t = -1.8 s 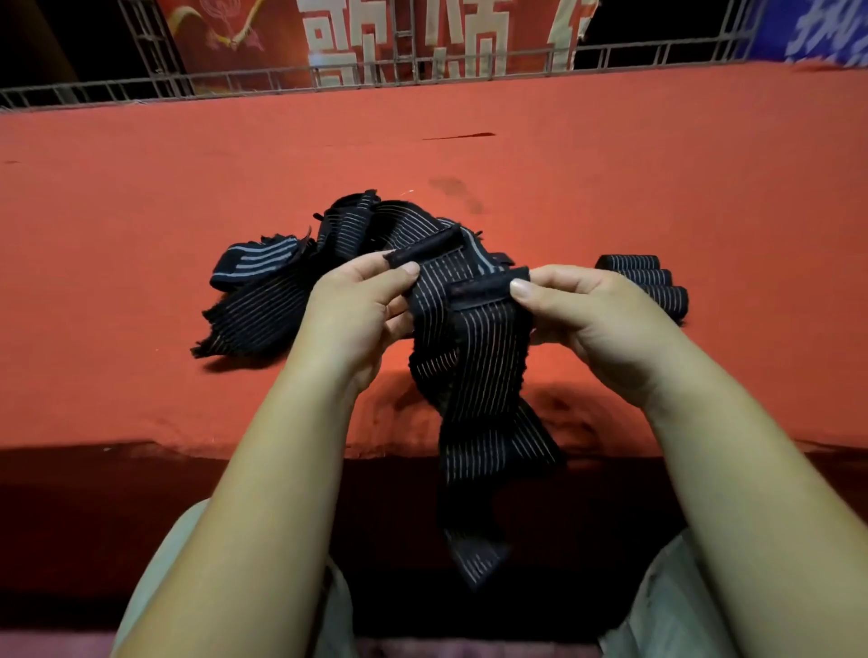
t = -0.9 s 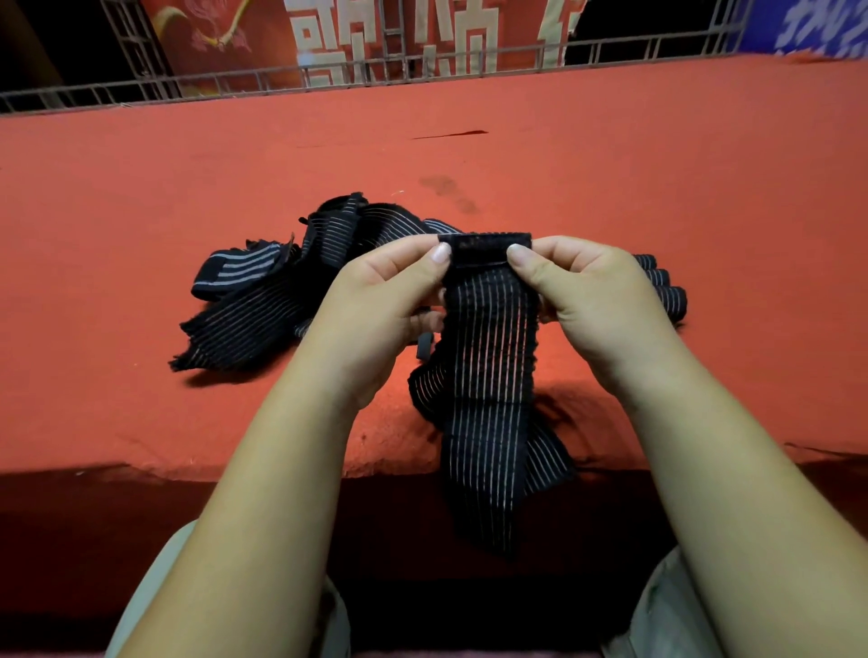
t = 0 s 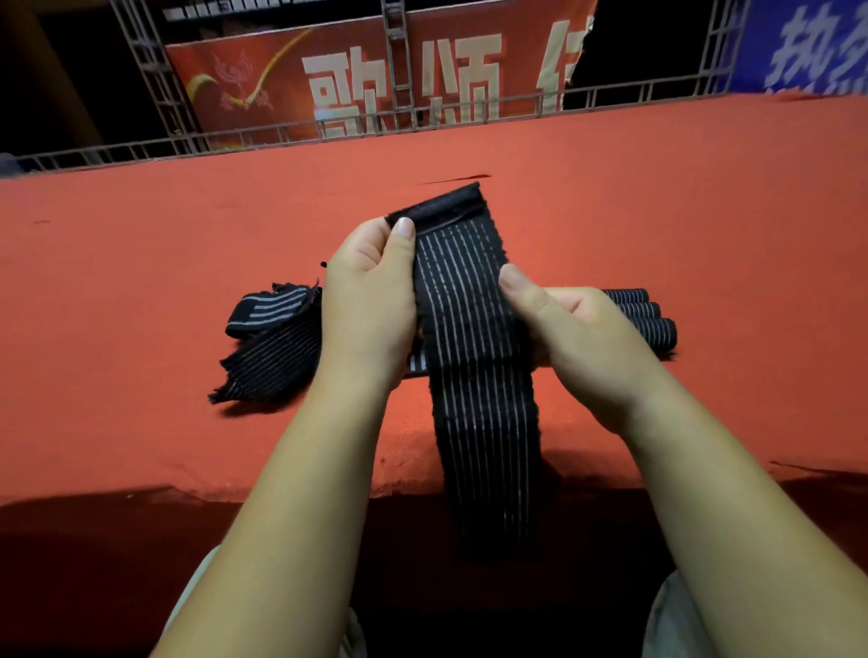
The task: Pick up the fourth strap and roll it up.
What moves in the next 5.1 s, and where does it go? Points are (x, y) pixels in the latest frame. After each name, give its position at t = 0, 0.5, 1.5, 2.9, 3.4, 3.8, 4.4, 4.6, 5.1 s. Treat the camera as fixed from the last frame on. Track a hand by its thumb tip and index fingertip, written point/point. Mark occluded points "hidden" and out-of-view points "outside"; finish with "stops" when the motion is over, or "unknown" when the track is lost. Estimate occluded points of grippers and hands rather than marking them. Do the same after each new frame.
black pinstriped elastic strap: (477, 360) (477, 382) (468, 415) (475, 420) (476, 422) (476, 419) (480, 417) stops
left hand: (406, 228)/(432, 242) (400, 262)/(418, 290) (432, 334)/(442, 353) (456, 348)/(461, 325) (452, 355)/(458, 332) (452, 359)/(455, 342) (454, 353)/(462, 337) (455, 355)/(458, 343) (462, 356)/(453, 347)
right hand: (502, 273)/(511, 349) (473, 355)/(462, 378) (491, 352)/(490, 372) (500, 346)/(495, 336) (495, 347)/(491, 336) (494, 353)/(485, 338) (499, 338)/(489, 341) (498, 346)/(491, 333) (500, 345)/(491, 331)

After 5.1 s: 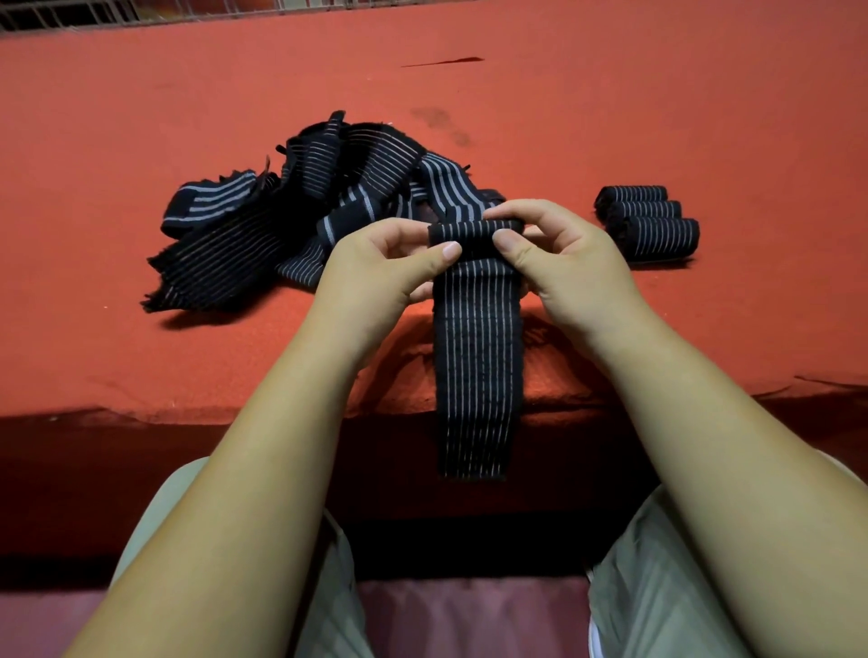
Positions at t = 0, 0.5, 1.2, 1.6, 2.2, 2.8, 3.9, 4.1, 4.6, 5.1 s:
black pinstriped elastic strap: (477, 323) (480, 321) (481, 320) (476, 320) (476, 320) (477, 315) (484, 304) (480, 300) stops
left hand: (453, 253)/(441, 243) (454, 256)/(455, 247) (456, 267)/(455, 226) (453, 264)/(457, 222) (452, 271)/(450, 239) (450, 264)/(449, 249) (444, 243)/(452, 231) (445, 253)/(452, 227) (441, 243)/(446, 244) (440, 251)/(440, 241)
right hand: (501, 240)/(490, 222) (500, 240)/(492, 217) (504, 265)/(494, 232) (497, 259)/(489, 232) (501, 242)/(484, 234) (501, 250)/(488, 230) (499, 253)/(493, 218) (505, 236)/(493, 224) (499, 247)/(493, 231) (497, 249)/(489, 234)

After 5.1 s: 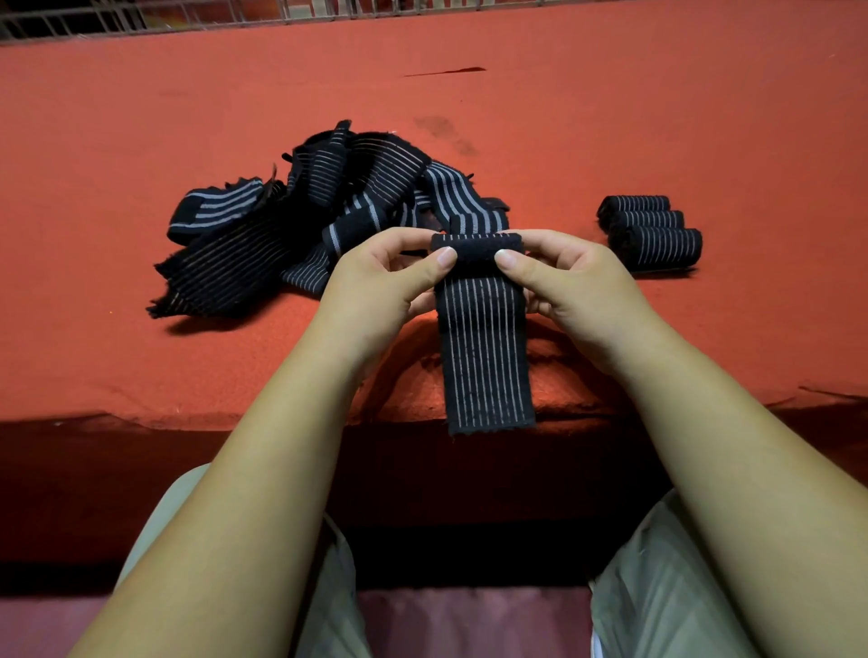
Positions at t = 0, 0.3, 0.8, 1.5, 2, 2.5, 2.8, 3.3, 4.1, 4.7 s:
black pinstriped elastic strap: (483, 307) (484, 303) (480, 295) (483, 289) (481, 283) (478, 279) (476, 279) (474, 277) (482, 278) (489, 265)
left hand: (445, 259)/(444, 249) (446, 264)/(444, 242) (447, 264)/(448, 246) (451, 258)/(450, 246) (449, 250)/(450, 250) (443, 252)/(455, 251) (442, 258)/(458, 249) (445, 258)/(442, 248) (448, 271)/(452, 269) (460, 268)/(454, 246)
right hand: (502, 258)/(493, 243) (504, 258)/(496, 242) (502, 257)/(497, 228) (510, 249)/(497, 230) (511, 247)/(498, 243) (509, 265)/(502, 230) (511, 273)/(500, 233) stops

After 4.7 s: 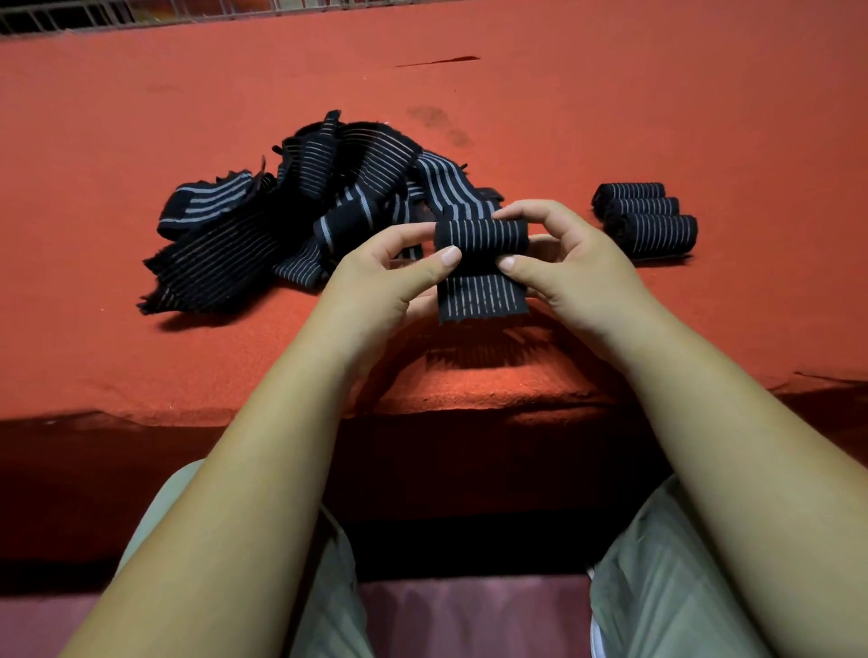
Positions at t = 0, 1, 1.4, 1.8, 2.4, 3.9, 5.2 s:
black pinstriped elastic strap: (481, 255) (480, 250) (479, 249) (485, 251) (560, 262) (668, 260) (666, 259)
left hand: (452, 259)/(446, 237) (448, 259)/(449, 243) (449, 263)/(438, 246) (456, 266)/(446, 245) (525, 273)/(525, 256) (635, 266)/(633, 245) (609, 271)/(602, 255)
right hand: (506, 268)/(496, 222) (507, 259)/(502, 226) (513, 255)/(499, 224) (518, 262)/(504, 228) (591, 272)/(579, 241) (698, 270)/(690, 248) (706, 245)/(704, 218)

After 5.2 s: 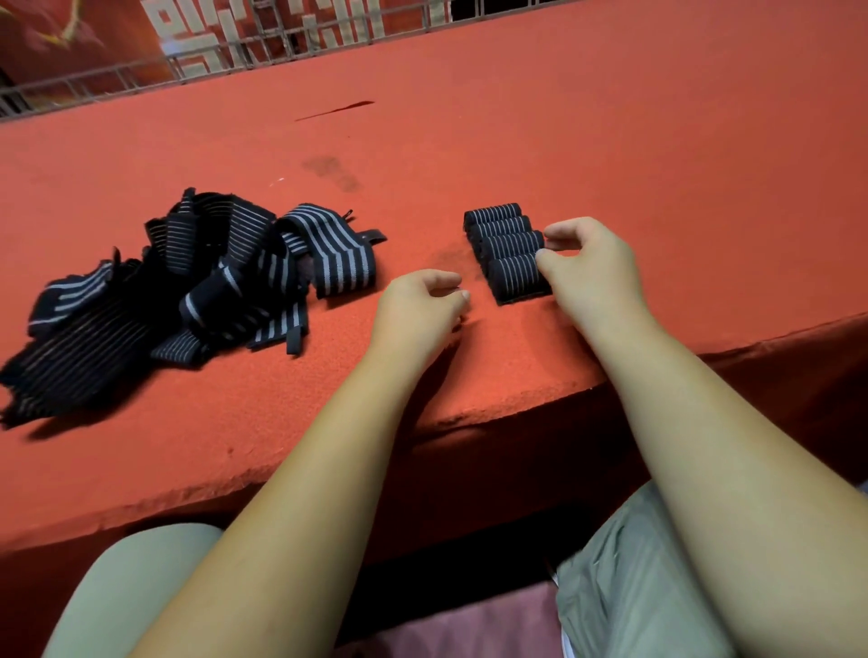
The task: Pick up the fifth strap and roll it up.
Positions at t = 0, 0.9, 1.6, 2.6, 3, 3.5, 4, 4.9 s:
black pinstriped elastic strap: (244, 228) (244, 228) (242, 194) (338, 281) (335, 307) (341, 340) (330, 344) (322, 353)
black pinstriped elastic strap: (79, 360) (79, 360) (79, 360) (79, 360) (79, 360) (79, 360) (79, 360) (134, 312)
left hand: (469, 295)/(464, 281) (268, 313)/(272, 303) (229, 298)/(228, 266) (312, 309)/(285, 228) (295, 312)/(293, 237) (253, 271)/(245, 239) (256, 276)/(263, 272) (120, 334)/(108, 303)
right hand: (547, 258)/(543, 233) (326, 272)/(314, 264) (268, 196)/(254, 188) (345, 209)/(335, 245) (335, 228)/(336, 242) (338, 276)/(319, 276) (323, 267)/(319, 242) (262, 260)/(270, 273)

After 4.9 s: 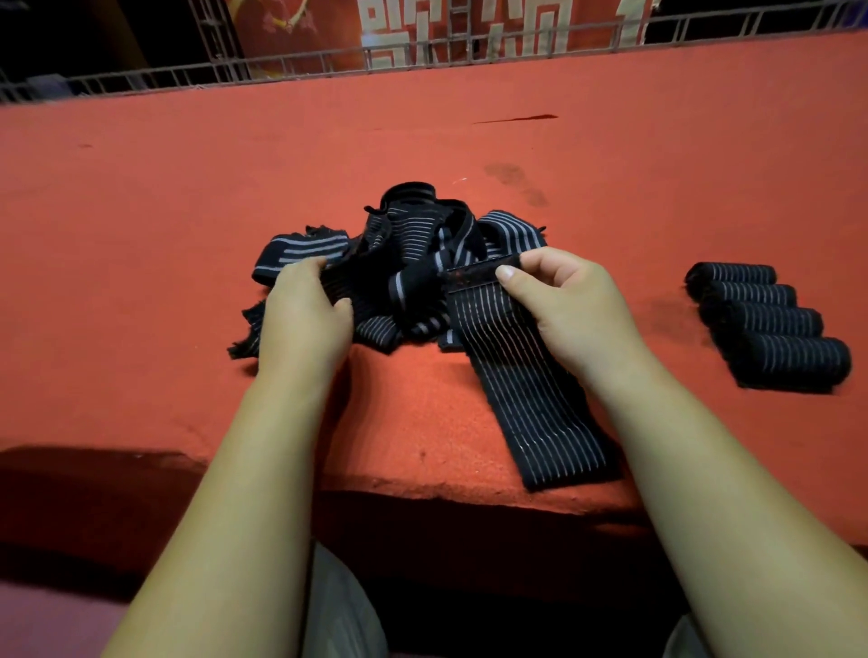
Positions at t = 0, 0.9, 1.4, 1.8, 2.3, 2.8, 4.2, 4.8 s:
black pinstriped elastic strap: (526, 380) (512, 397) (522, 388) (528, 377) (577, 368) (641, 235) (622, 390) (774, 278)
black pinstriped elastic strap: (346, 282) (409, 295) (435, 306) (459, 275) (453, 237) (376, 100) (500, 282) (638, 247)
left hand: (340, 303)/(335, 270) (392, 252)/(394, 243) (428, 305)/(430, 276) (439, 316)/(447, 257) (459, 192)/(440, 186) outside (450, 304)/(470, 235) (581, 245)/(548, 278)
right hand: (506, 272)/(505, 286) (478, 309)/(470, 308) (516, 284)/(503, 286) (542, 266)/(531, 266) (596, 236)/(579, 240) outside (641, 223)/(628, 256) outside

